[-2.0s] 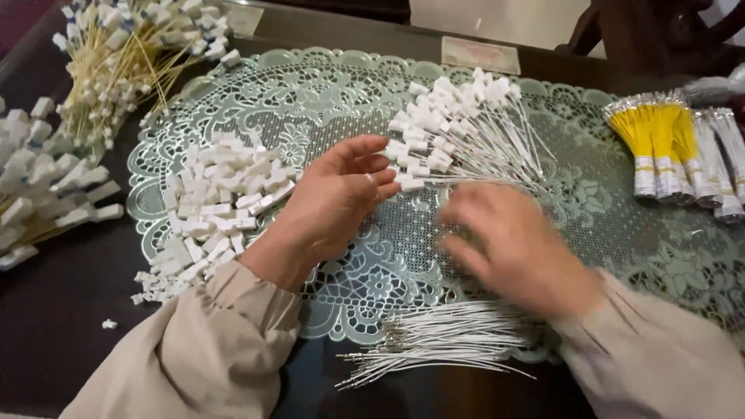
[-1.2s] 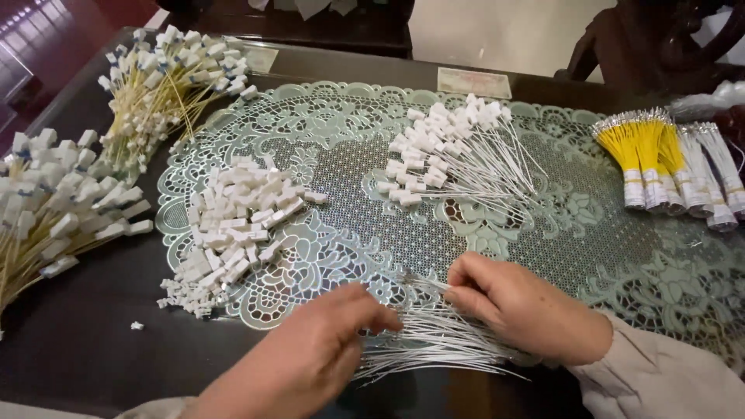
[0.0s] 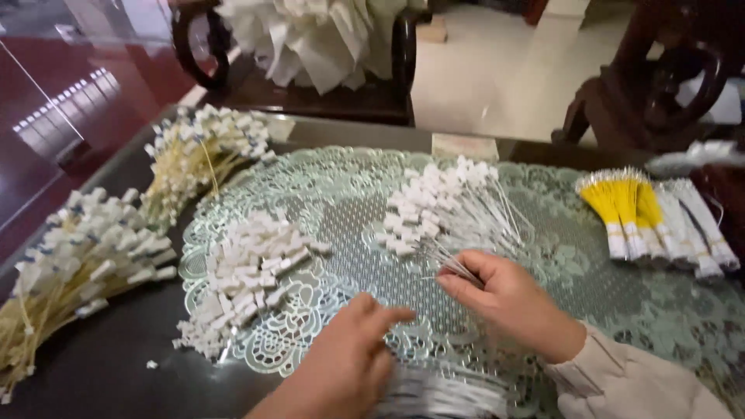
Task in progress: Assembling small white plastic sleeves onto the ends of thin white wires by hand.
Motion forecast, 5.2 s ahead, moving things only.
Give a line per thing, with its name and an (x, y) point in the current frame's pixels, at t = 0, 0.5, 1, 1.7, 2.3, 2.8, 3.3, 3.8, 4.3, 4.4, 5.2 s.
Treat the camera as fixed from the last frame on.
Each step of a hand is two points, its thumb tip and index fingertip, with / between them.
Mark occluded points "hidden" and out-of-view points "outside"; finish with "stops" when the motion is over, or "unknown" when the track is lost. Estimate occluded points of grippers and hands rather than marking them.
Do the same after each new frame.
bunch of thin white wires: (456, 267) (449, 223) (445, 234) (450, 239) (447, 244) (440, 246) (434, 231) (454, 220) (423, 244) (423, 244) (442, 248)
small white plastic sleeve: hidden (385, 229) (390, 233) (404, 239) (407, 244) (411, 249) (418, 262) stops
left hand: (382, 349)/(413, 317) (399, 230)/(406, 223) (383, 230)/(396, 222) (397, 242)/(403, 233) (400, 248)/(406, 238) (404, 252)/(408, 246) (373, 240)/(382, 218) (346, 241)/(351, 242) (408, 249)/(411, 249) (406, 250)/(413, 248) (403, 246)/(405, 253)
right hand: (439, 280)/(452, 296) (437, 235)/(433, 249) (429, 247)/(433, 265) (435, 252)/(436, 267) (432, 256)/(432, 268) (428, 259)/(430, 273) (430, 246)/(430, 269) (447, 226)/(437, 232) (418, 254)/(409, 268) (420, 254)/(407, 264) (419, 258)/(415, 254)

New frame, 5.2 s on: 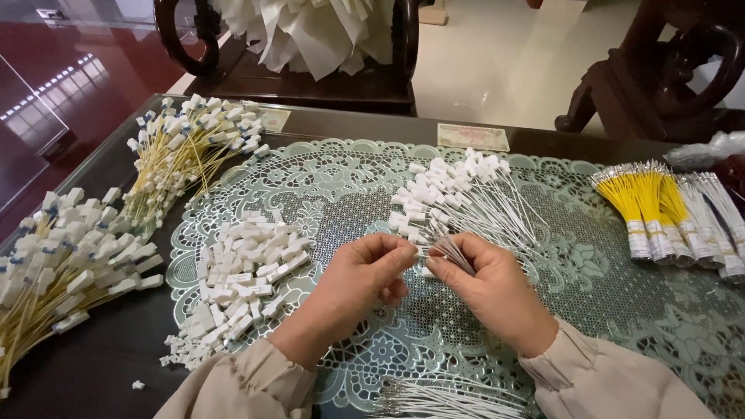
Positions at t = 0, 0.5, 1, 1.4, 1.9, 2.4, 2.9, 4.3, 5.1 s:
small white plastic sleeve: hidden (401, 247) (404, 245) (407, 247) (407, 247) (415, 253) (418, 253) (396, 261) (396, 261)
left hand: (412, 253)/(413, 261) (394, 244)/(402, 236) (393, 242)/(395, 236) (396, 247)/(398, 240) (397, 246)/(402, 241) (404, 255)/(405, 246) (408, 255)/(406, 249) (344, 270)/(329, 265) (343, 234)/(356, 214)
right hand: (429, 265)/(424, 259) (433, 264)/(435, 277) (438, 259)/(438, 274) (436, 262)/(441, 281) (439, 260)/(443, 278) (437, 262)/(436, 280) (436, 261)/(444, 282) (433, 260)/(439, 281) (439, 254)/(433, 263)

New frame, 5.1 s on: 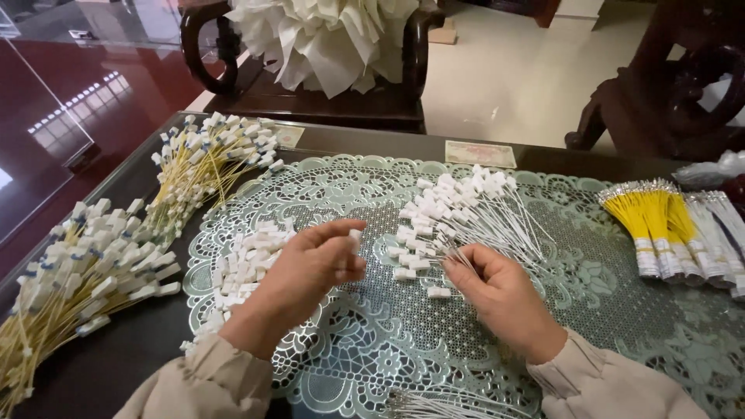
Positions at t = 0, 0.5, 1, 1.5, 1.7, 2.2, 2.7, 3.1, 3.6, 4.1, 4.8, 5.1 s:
bunch of thin white wires: (460, 257) (457, 259) (455, 261) (466, 263) (466, 267) (465, 265) (469, 261) (468, 262) (466, 264) (464, 266) (453, 271) (466, 254)
small white plastic sleeve: (355, 237) (413, 263) (412, 265) (410, 268) (409, 268) (407, 261) (417, 262) (420, 267) (420, 266) (421, 269) (425, 275) (421, 267)
left hand: (354, 246)/(366, 226) (423, 267)/(419, 270) (423, 263)/(421, 275) (410, 264)/(423, 255) (401, 253)/(417, 245) (405, 273)/(416, 240) (403, 268)/(417, 258) (409, 271)/(425, 261) (408, 271)/(418, 265) (412, 272)/(421, 265) stops
right hand: (447, 267)/(440, 276) (444, 268)/(436, 276) (442, 270)/(430, 272) (444, 273)/(440, 274) (440, 276)/(443, 287) (443, 273)/(436, 277) (450, 267)/(449, 282) (449, 271)/(457, 292) (446, 276)/(452, 290) (445, 277)/(448, 288) (437, 280)/(444, 298) (460, 256)/(449, 271)

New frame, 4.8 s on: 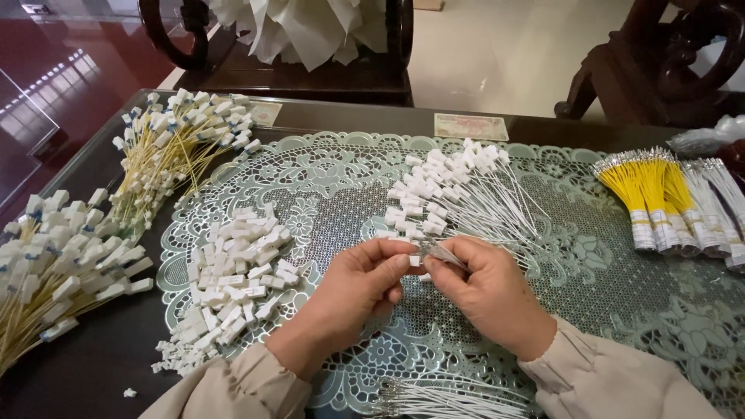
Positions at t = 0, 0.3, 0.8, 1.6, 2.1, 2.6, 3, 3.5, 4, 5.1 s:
bunch of thin white wires: (445, 254) (457, 236) (434, 251) (451, 253) (453, 248) (461, 248) (457, 250) (454, 250) (447, 255) (433, 264)
small white plastic sleeve: hidden hidden hidden hidden (377, 262) (390, 247) (393, 251) (394, 254) (396, 258) hidden
left hand: (408, 260)/(415, 254) (405, 256)/(410, 250) (418, 257)/(420, 244) (411, 255)/(416, 267) (388, 279)/(389, 231) (383, 241)/(397, 230) (391, 251)/(399, 233) (389, 248)/(396, 235) (393, 251)/(401, 233) (404, 258)/(420, 244)
right hand: (428, 264)/(435, 283) (451, 238)/(440, 254) (424, 264)/(420, 285) (429, 262)/(426, 271) (433, 256)/(431, 263) (435, 260)/(430, 262) (434, 261)/(443, 275) (433, 262)/(437, 271) (429, 268)/(425, 267) (418, 271)/(419, 278)

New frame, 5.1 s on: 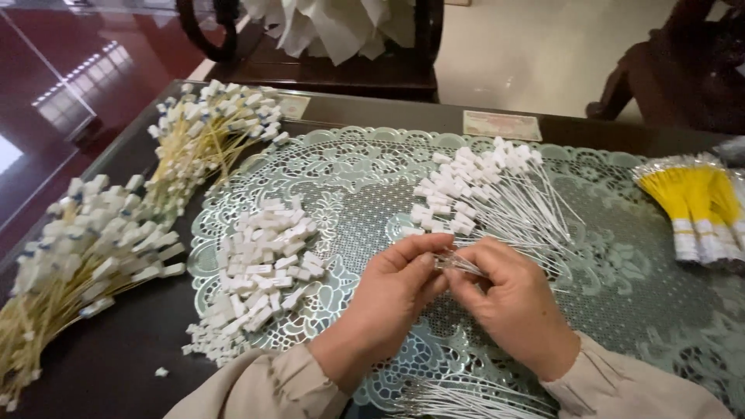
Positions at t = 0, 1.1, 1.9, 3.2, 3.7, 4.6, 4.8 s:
bunch of thin white wires: (463, 264) (478, 228) (472, 242) (496, 243) (494, 249) (479, 260) (477, 261)
small white plastic sleeve: hidden hidden (419, 251) (431, 241) (433, 245) (442, 259) (443, 260)
left hand: (433, 257)/(450, 243) (337, 264)/(327, 268) (454, 251)/(451, 253) (421, 233)/(434, 234) (420, 230)/(438, 240) (440, 245)/(445, 253) (440, 245)/(448, 253)
right hand: (448, 271)/(448, 278) (476, 243)/(468, 259) (465, 251)/(462, 267) (472, 250)/(468, 259) (470, 256)/(473, 274) (464, 267)/(461, 283) (460, 266)/(469, 290)

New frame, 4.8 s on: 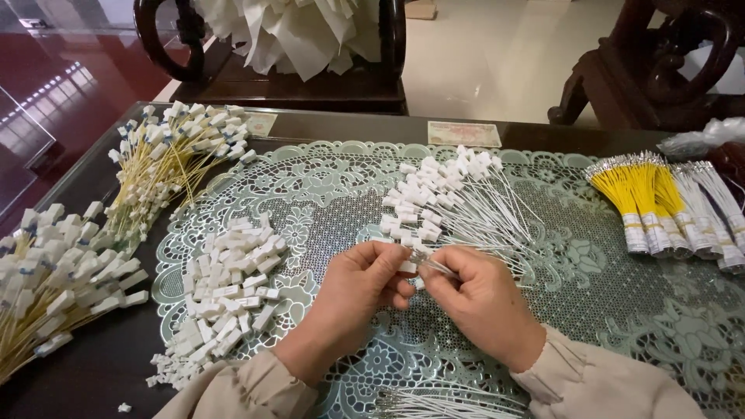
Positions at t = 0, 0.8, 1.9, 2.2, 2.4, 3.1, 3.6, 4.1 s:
bunch of thin white wires: (439, 265) (430, 258) (443, 254) (451, 256) (454, 256) (453, 254) (454, 254) (448, 256)
small white plastic sleeve: (407, 267) (392, 300) stops
small white plastic sleeve: hidden hidden (387, 247) (391, 247) (396, 250) (397, 251) (402, 253) (407, 257)
left hand: (404, 252)/(411, 260) (413, 259)/(420, 252) (388, 249)/(396, 231) (390, 249)/(398, 231) (391, 250)/(402, 234) (386, 248)/(403, 233) (393, 251)/(408, 237) (399, 255)/(413, 244)
right hand: (424, 272)/(433, 294) (417, 273)/(436, 299) (427, 261)/(425, 276) (430, 261)/(442, 281) (434, 259)/(448, 279) (434, 261)/(438, 278) (435, 263)/(433, 274) (428, 265)/(427, 280)

